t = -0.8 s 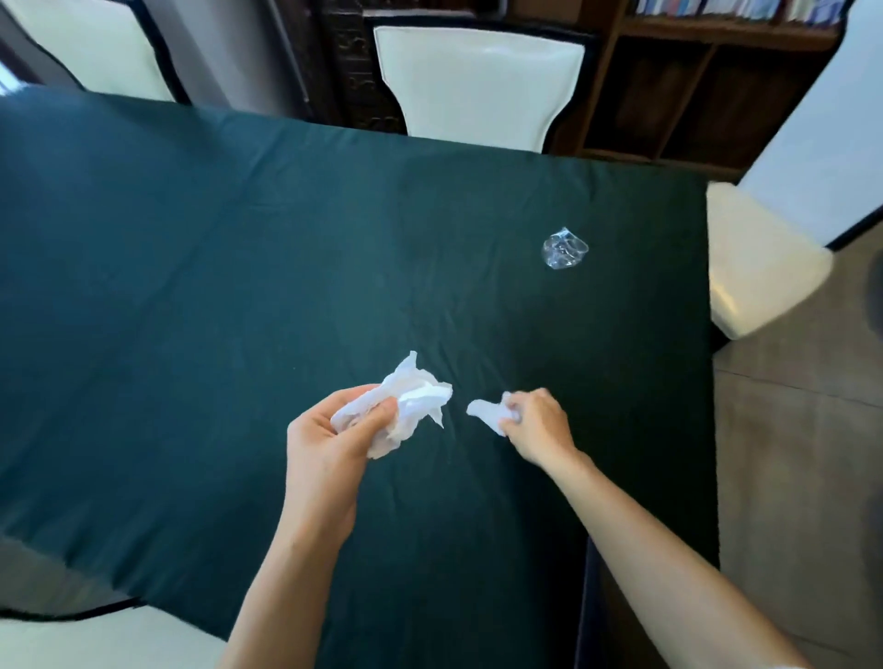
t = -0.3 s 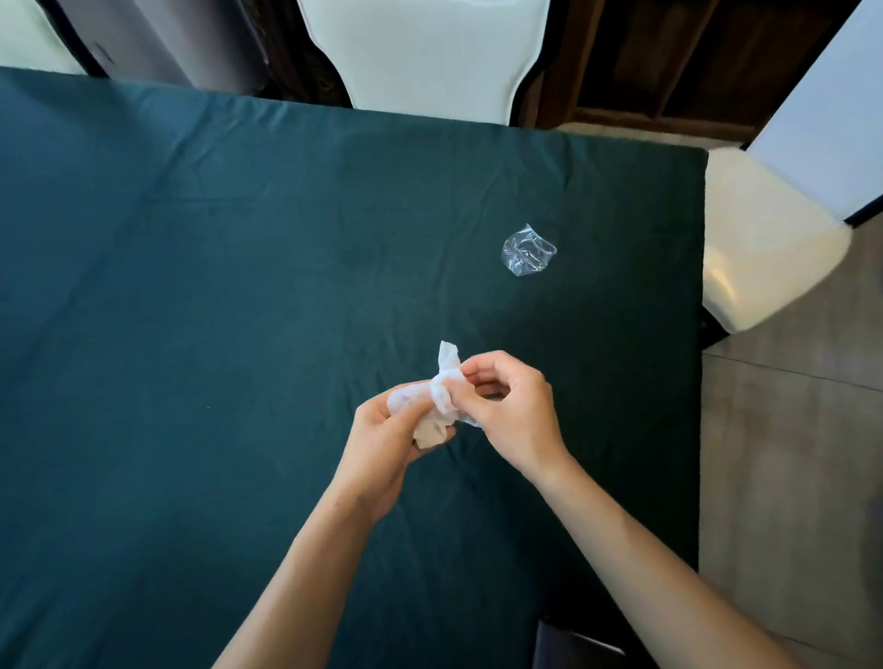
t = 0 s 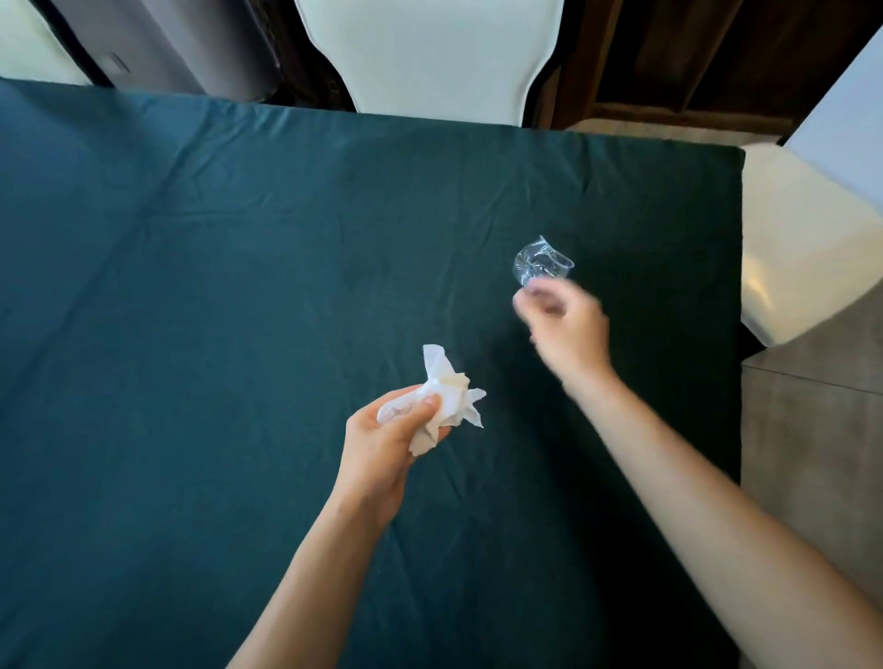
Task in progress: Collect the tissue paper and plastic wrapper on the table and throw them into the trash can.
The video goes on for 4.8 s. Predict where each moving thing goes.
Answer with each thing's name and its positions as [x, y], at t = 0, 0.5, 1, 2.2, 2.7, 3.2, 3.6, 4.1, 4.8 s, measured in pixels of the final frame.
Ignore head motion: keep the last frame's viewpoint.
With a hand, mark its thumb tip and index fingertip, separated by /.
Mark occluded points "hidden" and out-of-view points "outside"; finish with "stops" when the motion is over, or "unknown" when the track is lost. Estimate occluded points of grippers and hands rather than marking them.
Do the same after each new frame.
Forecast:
crumpled white tissue wad: [436, 400] [353, 433] [31, 577] hidden hidden outside outside outside outside
clear plastic wrapper: [542, 263] [495, 290] [3, 518] hidden hidden outside outside outside outside
left hand: [434, 405]/[442, 397] [351, 439]/[360, 430] [37, 577]/[47, 553] unknown
right hand: [518, 298]/[518, 290] [500, 285]/[498, 289] outside/[10, 458] unknown

